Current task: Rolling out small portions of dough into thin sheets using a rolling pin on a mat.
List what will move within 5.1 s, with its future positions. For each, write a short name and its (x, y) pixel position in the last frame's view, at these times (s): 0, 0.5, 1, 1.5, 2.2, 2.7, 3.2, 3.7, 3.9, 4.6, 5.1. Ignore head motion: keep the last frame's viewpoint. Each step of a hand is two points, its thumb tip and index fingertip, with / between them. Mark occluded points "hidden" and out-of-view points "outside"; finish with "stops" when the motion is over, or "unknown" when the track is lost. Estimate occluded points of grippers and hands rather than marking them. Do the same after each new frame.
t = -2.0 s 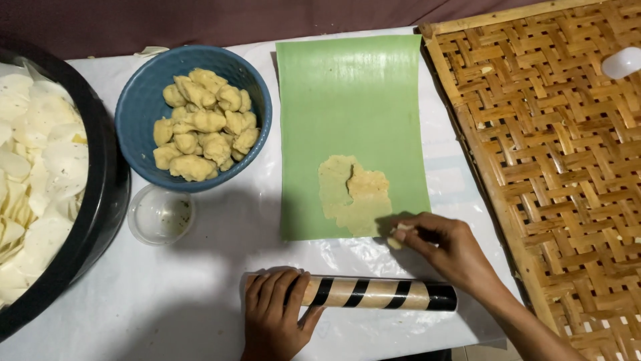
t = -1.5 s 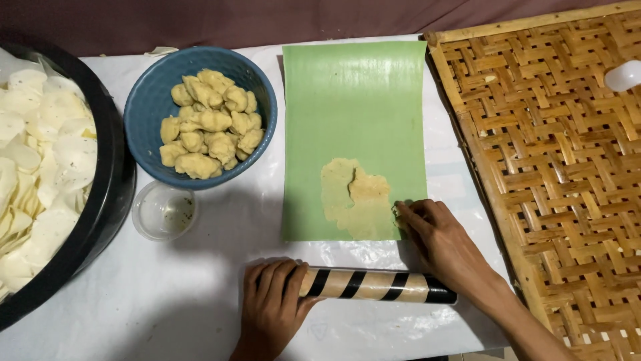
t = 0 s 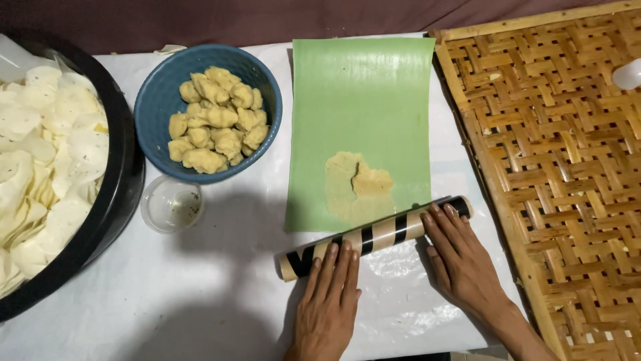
black-striped rolling pin: (375, 237) (382, 263) (320, 202) (304, 207) (308, 206) (310, 201) (300, 156) (296, 135) (293, 136) (297, 139) (373, 168)
green mat: (361, 134) (361, 134) (361, 134) (361, 134) (361, 134) (351, 139) (369, 125) (378, 121) (378, 121) (378, 121) (346, 128)
small dough scrap: hidden (406, 218) (413, 224) hidden hidden hidden hidden (402, 203) (401, 200) (399, 205) (389, 220)
left hand: (362, 288)/(357, 254) (344, 292)/(331, 264) (303, 274)/(287, 247) (293, 274)/(285, 246) (297, 270)/(290, 243) (299, 263)/(291, 241) (295, 224)/(284, 213) (290, 204)/(278, 193) (288, 204)/(277, 193) (289, 202)/(275, 191) (332, 218)/(321, 187)
right hand: (430, 250)/(425, 215) (493, 239)/(493, 227) (425, 234)/(415, 217) (374, 179)/(380, 155) (378, 180)/(365, 174) (398, 188)/(384, 168) (388, 172)/(384, 173) (421, 178)/(422, 160) (404, 208)/(406, 191) (423, 229)/(400, 212) (422, 145)/(419, 103)

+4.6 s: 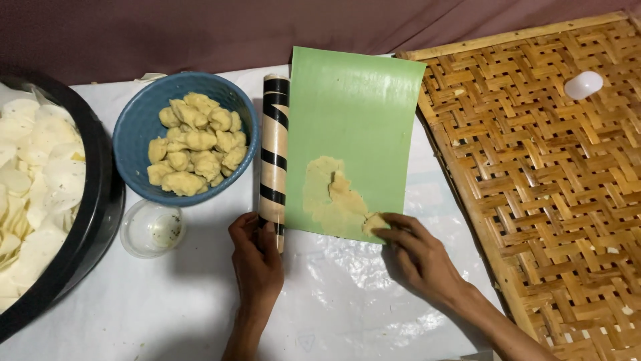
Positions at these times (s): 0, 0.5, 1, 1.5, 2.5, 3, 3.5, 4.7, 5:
black-striped rolling pin: (273, 164) (347, 190) (342, 220) (342, 222) (338, 224) (338, 243) (337, 231) (339, 237) (339, 231)
green mat: (350, 143) (322, 150) (311, 160) stops
flattened dough sheet: (337, 199) (346, 211) (319, 197) stops
small dough scrap: (375, 224) (362, 241) stops
left hand: (268, 227)/(255, 217) (311, 241)/(298, 211) (313, 239)/(325, 212) (328, 231)/(313, 191) (326, 230)/(315, 216) (330, 254)/(323, 229) (331, 246)/(317, 213) (336, 239)/(315, 201) (327, 215)/(299, 174)
right hand: (400, 246)/(377, 230) (396, 162)/(390, 124) (374, 186)/(373, 162) (372, 190)/(368, 156) (377, 195)/(387, 149) (378, 216)/(376, 175) (377, 204)/(386, 162) (379, 213)/(389, 174) (376, 212)/(391, 180)

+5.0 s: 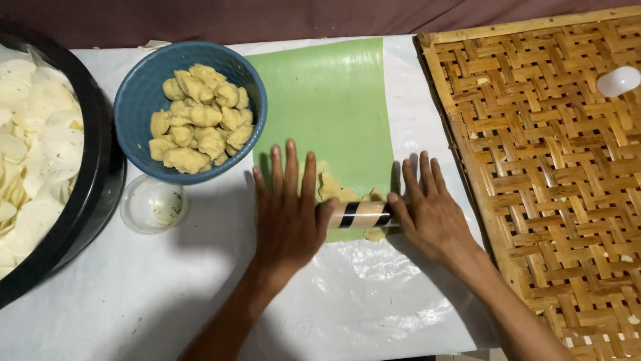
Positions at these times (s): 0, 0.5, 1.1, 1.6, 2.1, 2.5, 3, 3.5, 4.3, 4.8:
black-striped rolling pin: (349, 215) (349, 222) (354, 198) (356, 224) (371, 247) (368, 260) (363, 259) (322, 211) (309, 204) (341, 215)
small dough scrap: (375, 234) (375, 234) (375, 234) (375, 234) hidden hidden hidden (375, 257) (371, 239) (360, 258)
left hand: (338, 198)/(311, 153) (329, 218)/(314, 183) (340, 161)/(307, 114) (335, 203)/(313, 166) (327, 269)/(322, 239) (291, 241)/(300, 221) (333, 288)/(314, 260) (305, 268)/(285, 245) (293, 259)/(276, 241) (314, 252)/(295, 232)
right hand: (389, 197)/(406, 164) (396, 208)/(407, 169) (379, 151)/(405, 118) (390, 197)/(402, 158) (408, 268)/(416, 231) (412, 277)/(418, 251) (498, 253)/(495, 234) (383, 248)/(389, 251) (372, 228)/(372, 224) (447, 193)/(441, 187)

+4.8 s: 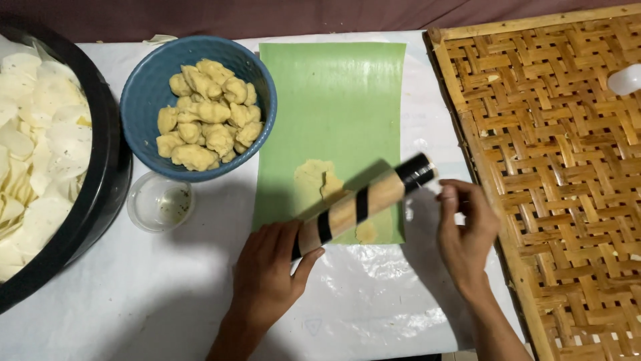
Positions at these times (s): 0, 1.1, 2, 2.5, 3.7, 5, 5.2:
black-striped rolling pin: (346, 213) (353, 232) (358, 261) (363, 298) (358, 252) (370, 229) (356, 245)
small dough scrap: (366, 232) (366, 232) (366, 232) (366, 232) (366, 232) (361, 269) (359, 259)
left hand: (319, 248)/(301, 229) (324, 222)/(311, 186) (336, 284)/(320, 248) (336, 307)/(329, 290) (337, 276)/(321, 241) (319, 286)/(332, 278) (323, 278)/(340, 298)
right hand: (449, 191)/(443, 185) (378, 210)/(390, 166) (394, 271)/(401, 232) (398, 310)/(408, 273) (402, 262)/(410, 225) (410, 250)/(401, 257) (375, 269)/(376, 228)

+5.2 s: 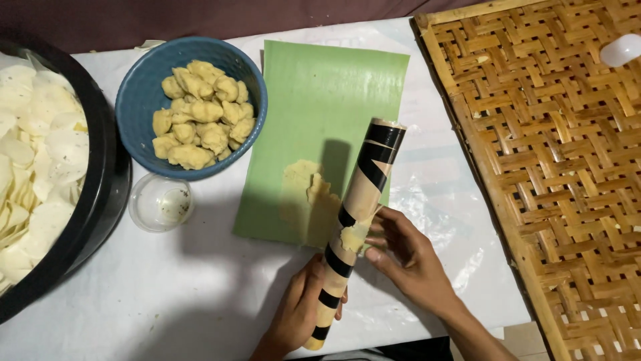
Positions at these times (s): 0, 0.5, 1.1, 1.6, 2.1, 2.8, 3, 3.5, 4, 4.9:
black-striped rolling pin: (353, 229) (360, 207) (313, 189) (335, 190) (361, 212) (351, 229) (352, 229) (354, 238) (360, 271) (355, 304)
flattened dough sheet: (312, 204) (312, 204) (312, 204) (349, 208) (333, 195) stops
small dough scrap: (353, 238) (368, 235) (379, 219) (379, 219) hidden hidden hidden hidden hidden hidden
left hand: (321, 261)/(339, 281) (336, 265)/(325, 240) (300, 254)/(288, 236) (317, 253)/(297, 227) (334, 229)/(325, 205) (340, 248)/(336, 210) (344, 253)/(334, 211) (345, 272)/(335, 232) (347, 287)/(338, 261) (315, 294)/(328, 279)
right hand: (371, 250)/(372, 211) (372, 232)/(366, 226) (382, 229)/(384, 215) (393, 239)/(398, 214) (440, 189)/(445, 176) (405, 227)/(415, 190) (403, 228)/(415, 192) (406, 247)/(417, 213) (435, 271)/(430, 255) (389, 304)/(382, 297)

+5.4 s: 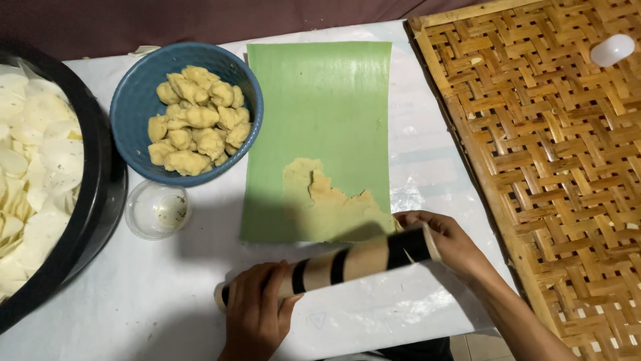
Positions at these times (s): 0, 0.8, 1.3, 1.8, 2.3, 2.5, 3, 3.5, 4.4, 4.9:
black-striped rolling pin: (330, 269) (274, 184) (285, 187) (291, 174) (288, 170) (309, 168) (344, 197) (355, 209) (352, 200) (364, 248)
green mat: (317, 141) (335, 143) (340, 144) (335, 136) stops
flattened dough sheet: (330, 206) (357, 200) (369, 197) (355, 183) stops
left hand: (296, 293)/(283, 264) (290, 250)/(269, 239) (300, 251)/(282, 242) (302, 240)/(282, 228) (299, 233)/(279, 224) (312, 230)/(283, 218) (339, 216)/(333, 186) (344, 225)/(332, 186) (337, 193)/(317, 158) (351, 284)/(343, 251)
right hand: (410, 221)/(395, 219) (439, 199)/(435, 194) (454, 195)/(449, 189) (422, 197)/(420, 187) (353, 212)/(346, 195) (372, 226)/(346, 201) (391, 177)/(391, 156) (387, 198)/(392, 159) (384, 178)/(391, 141) (416, 259)/(414, 231)

